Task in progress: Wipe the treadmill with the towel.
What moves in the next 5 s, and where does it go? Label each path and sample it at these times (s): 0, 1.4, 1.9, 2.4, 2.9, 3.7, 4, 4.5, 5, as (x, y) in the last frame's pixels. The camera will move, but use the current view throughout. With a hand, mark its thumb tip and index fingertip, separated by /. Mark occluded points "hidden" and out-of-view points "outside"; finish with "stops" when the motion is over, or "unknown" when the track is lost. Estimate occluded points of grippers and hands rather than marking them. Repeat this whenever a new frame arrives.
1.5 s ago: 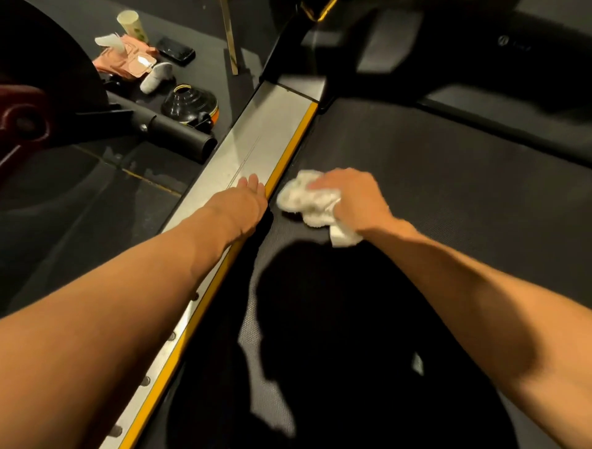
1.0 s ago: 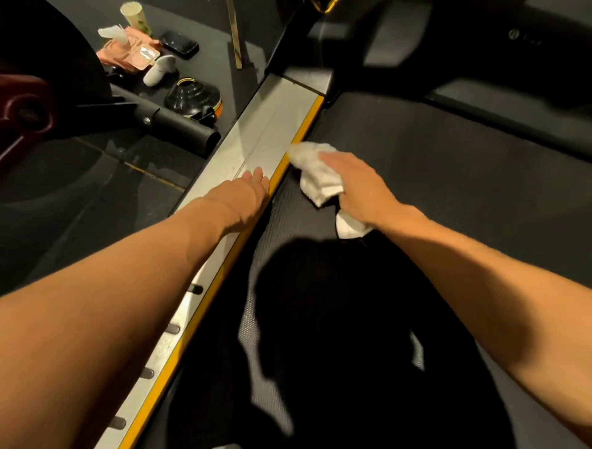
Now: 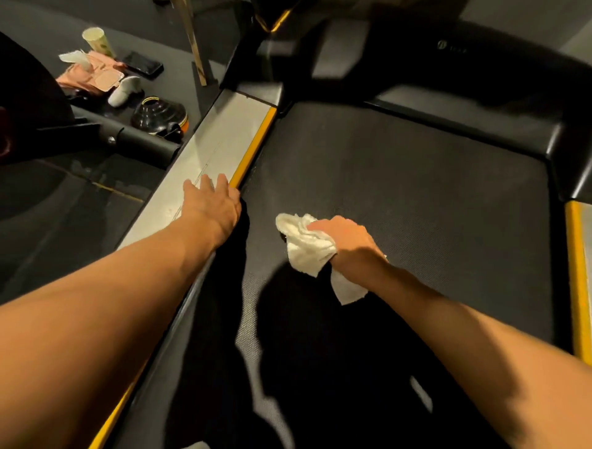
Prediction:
white towel: (314, 251) (403, 222) (426, 252) (403, 300) (397, 307) (458, 302) (508, 290) (498, 295) (423, 322)
left hand: (225, 209)/(229, 181) (286, 275)/(293, 200) (316, 270)/(336, 202) (342, 274)/(344, 212) (349, 302)/(349, 225) (347, 307)/(351, 223) stops
right hand: (316, 244)/(308, 232) (405, 230)/(404, 226) (432, 248)/(420, 250) (408, 307)/(404, 301) (403, 327)/(394, 293) (458, 321)/(458, 283) (529, 312)/(520, 295) (507, 317)/(511, 310) (428, 318)/(427, 312)

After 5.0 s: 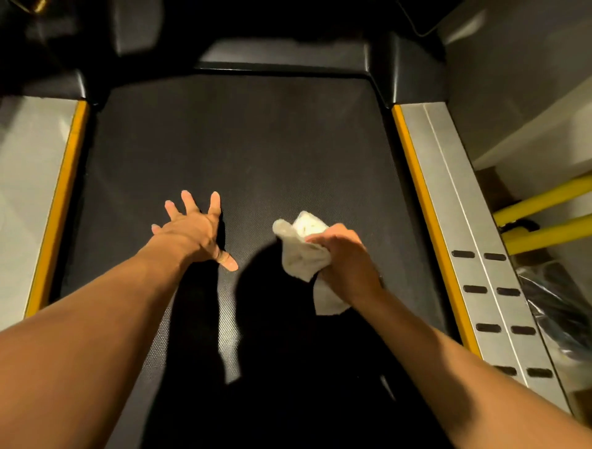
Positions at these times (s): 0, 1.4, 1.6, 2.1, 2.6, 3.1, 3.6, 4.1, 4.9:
white towel: (308, 255) (229, 225) (211, 291) (213, 242) (176, 241) (133, 281) (113, 339) (79, 340) (95, 375)
left hand: (237, 270)/(216, 192) (154, 300)/(142, 224) (154, 299)/(142, 225) (149, 299)/(143, 224) (83, 320)/(66, 274) (78, 325)/(68, 279) (52, 324)/(21, 283) (12, 328)/(12, 283) (13, 328)/(19, 297)
right hand: (309, 249)/(310, 244) (247, 226)/(242, 219) (232, 295)/(205, 270) (226, 242)/(219, 229) (207, 251)/(194, 248) (163, 284)/(147, 277) (135, 327)/(123, 335) (108, 325)/(68, 310) (122, 366)/(93, 367)

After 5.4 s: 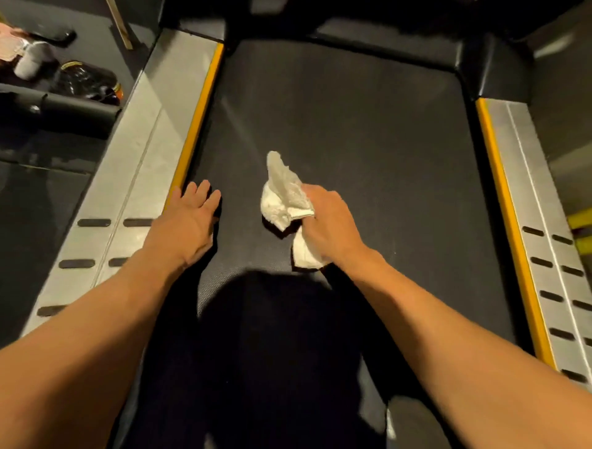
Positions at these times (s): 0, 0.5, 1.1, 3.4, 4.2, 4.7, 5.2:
white towel: (290, 206) (311, 238) (336, 278) (471, 283) (400, 287) (348, 275) (291, 338)
left hand: (210, 225)/(215, 185) (238, 233)/(252, 201) (275, 250)/(258, 215) (315, 295)/(329, 218) (281, 297)/(297, 236) (237, 314)/(258, 243) (222, 321)/(240, 239)
right hand: (316, 217)/(295, 214) (335, 251)/(318, 234) (363, 283)/(332, 259) (500, 293)/(476, 269) (420, 292)/(402, 283) (368, 286)/(355, 272) (306, 335)/(283, 323)

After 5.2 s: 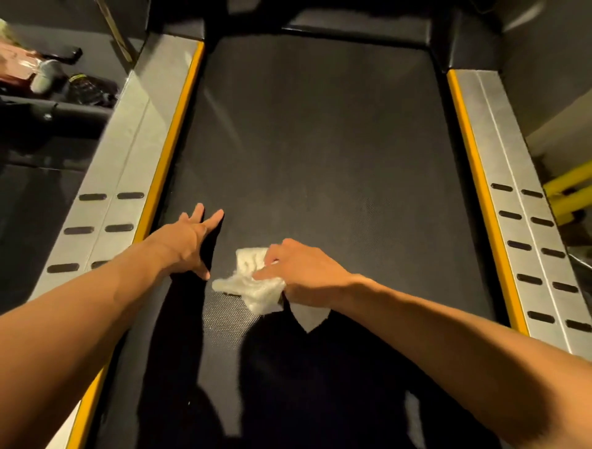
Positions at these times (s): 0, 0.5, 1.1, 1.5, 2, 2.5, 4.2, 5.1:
white towel: (262, 284) (243, 242) (208, 259) (189, 266) (175, 307) (228, 230) (322, 281) (436, 233)
left hand: (205, 278)/(220, 208) (206, 278)/(200, 210) (162, 233)/(148, 195) (129, 234)/(146, 189) (128, 235)/(147, 191) (132, 237)/(147, 189) (252, 271)/(267, 208) (281, 274)/(296, 208)
right hand: (274, 280)/(256, 273) (243, 251)/(241, 240) (234, 268)/(195, 252) (214, 275)/(180, 263) (184, 311)/(176, 290) (247, 249)/(223, 230) (345, 283)/(318, 261) (459, 247)/(449, 230)

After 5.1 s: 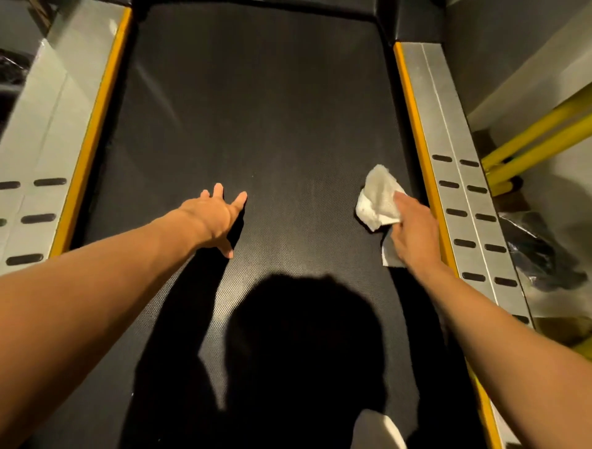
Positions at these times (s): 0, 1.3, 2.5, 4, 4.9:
white towel: (380, 206) (297, 264) (214, 320) (182, 279) (112, 314)
left hand: (228, 257)/(242, 188) (196, 247)/(212, 200) (168, 290)/(160, 226) (77, 352)/(59, 306) (23, 354)/(25, 287)
right hand: (401, 218)/(392, 202) (317, 279)/(299, 263) (236, 328)/(217, 321) (217, 295)/(193, 277) (123, 310)/(120, 312)

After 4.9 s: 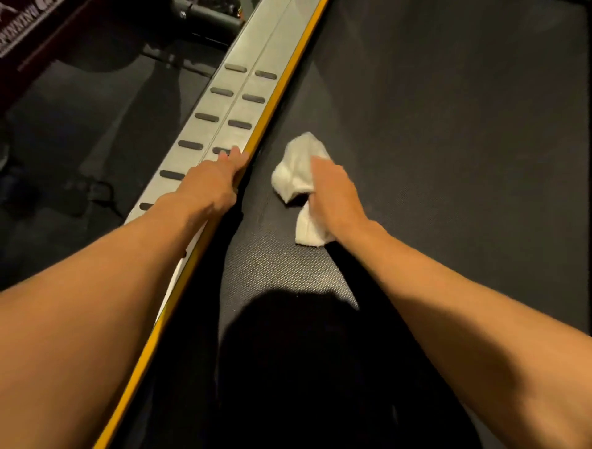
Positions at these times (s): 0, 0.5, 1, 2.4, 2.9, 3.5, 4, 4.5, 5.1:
white towel: (302, 180) (269, 230) (280, 303) (415, 255) (418, 297) (433, 321) (491, 281) (456, 320) (500, 309)
left hand: (227, 190)/(243, 142) (229, 183)/(243, 142) (224, 189)/(241, 142) (294, 243)/(313, 194) (295, 238)/(314, 192) (347, 272)/(370, 225) (341, 283)/(372, 228) (346, 287)/(372, 226) (369, 299)/(380, 225)
right hand: (313, 178)/(307, 181) (270, 237)/(267, 231) (291, 298)/(280, 297) (428, 262)/(423, 267) (440, 311)/(418, 296) (458, 327)/(435, 308) (511, 293)/(497, 292) (484, 347)/(463, 320) (532, 334)/(516, 300)

